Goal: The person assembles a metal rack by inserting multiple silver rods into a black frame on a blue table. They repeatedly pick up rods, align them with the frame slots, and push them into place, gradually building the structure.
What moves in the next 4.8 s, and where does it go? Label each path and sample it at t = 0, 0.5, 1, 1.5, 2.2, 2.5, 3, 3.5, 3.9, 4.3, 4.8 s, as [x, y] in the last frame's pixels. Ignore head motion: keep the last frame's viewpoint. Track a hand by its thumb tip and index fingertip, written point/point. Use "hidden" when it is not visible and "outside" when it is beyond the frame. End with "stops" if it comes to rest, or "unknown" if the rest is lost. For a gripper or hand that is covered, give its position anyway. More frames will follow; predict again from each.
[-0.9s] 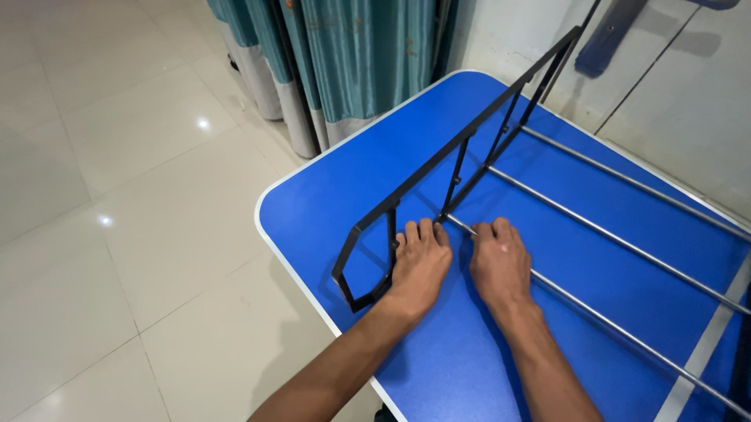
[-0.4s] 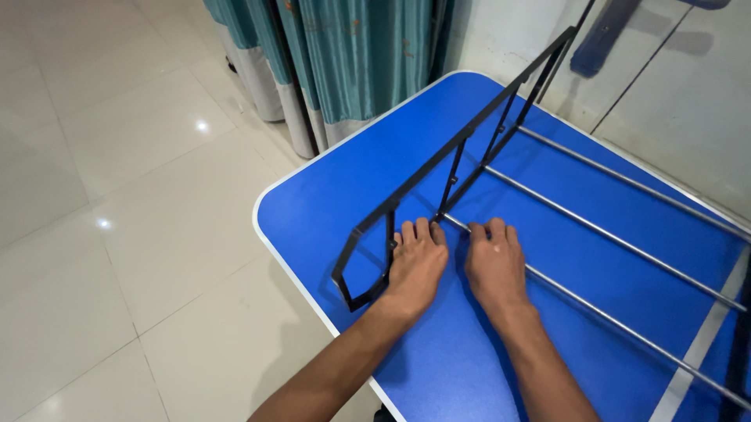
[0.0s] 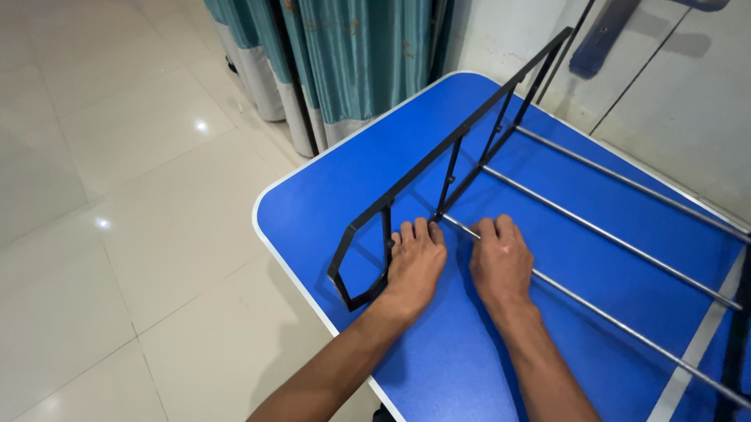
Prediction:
silver metal rod: [596, 312] [599, 315] [604, 308] [633, 272] [666, 232] outside outside outside outside hidden hidden
left hand: [423, 253]/[427, 223] [427, 258]/[432, 234] [433, 249]/[436, 230] [497, 260]/[500, 237] [397, 168]/[400, 127] outside outside outside outside outside outside
right hand: [481, 236]/[477, 230] [475, 241]/[472, 230] [484, 229]/[489, 222] [562, 217]/[556, 183] [728, 255]/[727, 228] outside outside outside outside outside outside

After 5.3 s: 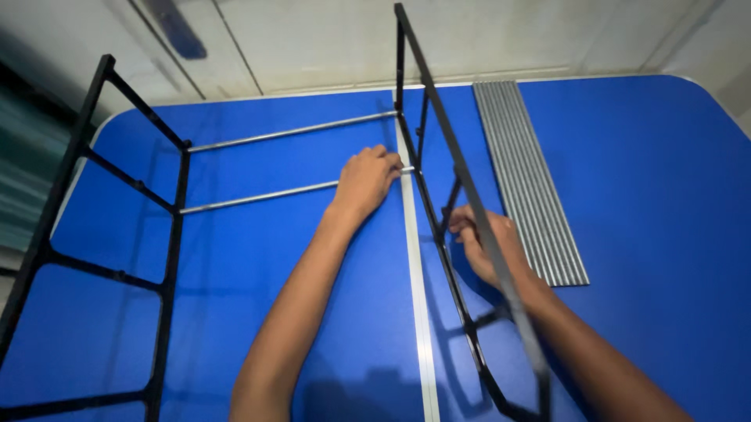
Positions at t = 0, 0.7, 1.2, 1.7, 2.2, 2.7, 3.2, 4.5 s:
silver metal rod: [297, 191] [302, 228] [303, 232] [298, 231] [299, 228] [305, 225] [305, 223] [306, 184]
black rack side frame: [452, 211] [474, 241] [470, 245] [474, 243] [470, 247] [472, 238] [470, 233] [468, 177]
left hand: [397, 173]/[398, 168] [425, 203]/[419, 195] [422, 201]/[421, 189] [423, 202]/[424, 189] [425, 202]/[420, 193] [419, 206]/[424, 196] [420, 199]/[419, 189] [405, 162]/[410, 153]
right hand: [464, 224]/[450, 214] [440, 237]/[442, 213] [439, 234]/[440, 213] [439, 234]/[438, 213] [440, 232]/[441, 211] [432, 230]/[437, 209] [455, 213]/[446, 201] [439, 209]/[439, 188]

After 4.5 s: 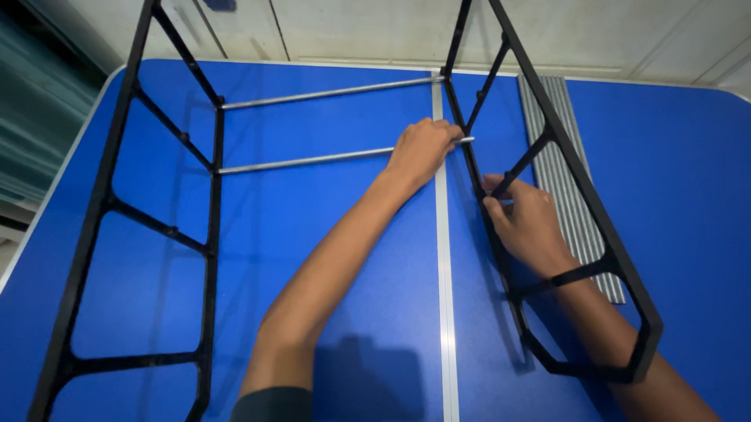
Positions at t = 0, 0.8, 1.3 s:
silver metal rod: [346, 155] [324, 160] [335, 167]
black rack side frame: [522, 170] [499, 183] [499, 183]
left hand: [453, 145]/[459, 137] [390, 205]/[380, 169] [246, 220]/[222, 202]
right hand: [488, 198]/[489, 178] [488, 348]/[472, 306] [271, 188]/[257, 167]

